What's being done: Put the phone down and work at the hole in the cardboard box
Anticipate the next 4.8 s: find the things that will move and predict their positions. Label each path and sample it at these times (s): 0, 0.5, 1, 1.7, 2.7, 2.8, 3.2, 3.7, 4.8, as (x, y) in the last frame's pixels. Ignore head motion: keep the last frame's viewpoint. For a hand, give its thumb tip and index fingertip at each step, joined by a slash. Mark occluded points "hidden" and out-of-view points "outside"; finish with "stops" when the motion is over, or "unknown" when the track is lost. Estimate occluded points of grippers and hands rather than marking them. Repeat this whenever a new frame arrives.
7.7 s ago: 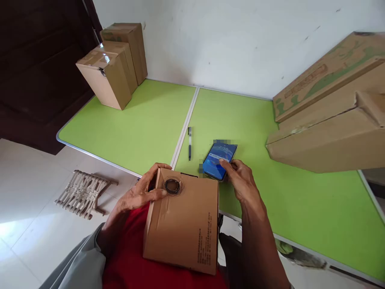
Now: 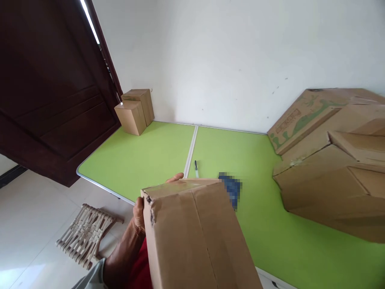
small cardboard box with a hole: hidden (176, 232) (170, 247) (170, 248) (171, 246) (171, 247) (168, 246) (165, 242) (172, 244)

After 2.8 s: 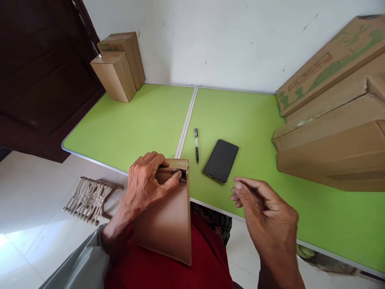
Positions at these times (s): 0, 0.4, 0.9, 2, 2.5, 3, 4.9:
small cardboard box with a hole: (166, 213) (163, 212) (159, 209) (167, 212) (159, 211) (174, 214) (166, 209)
left hand: (173, 170)/(166, 173) (170, 170)/(163, 172) (161, 171)/(156, 173) (178, 179)/(169, 181) (141, 177)/(139, 177) (186, 180)/(176, 181) (179, 187)/(176, 164)
right hand: (234, 183)/(232, 180) (206, 173)/(204, 172) (197, 168)/(199, 169) (200, 163)/(198, 161) (231, 185)/(227, 185) (196, 152)/(195, 152) (199, 149)/(207, 152)

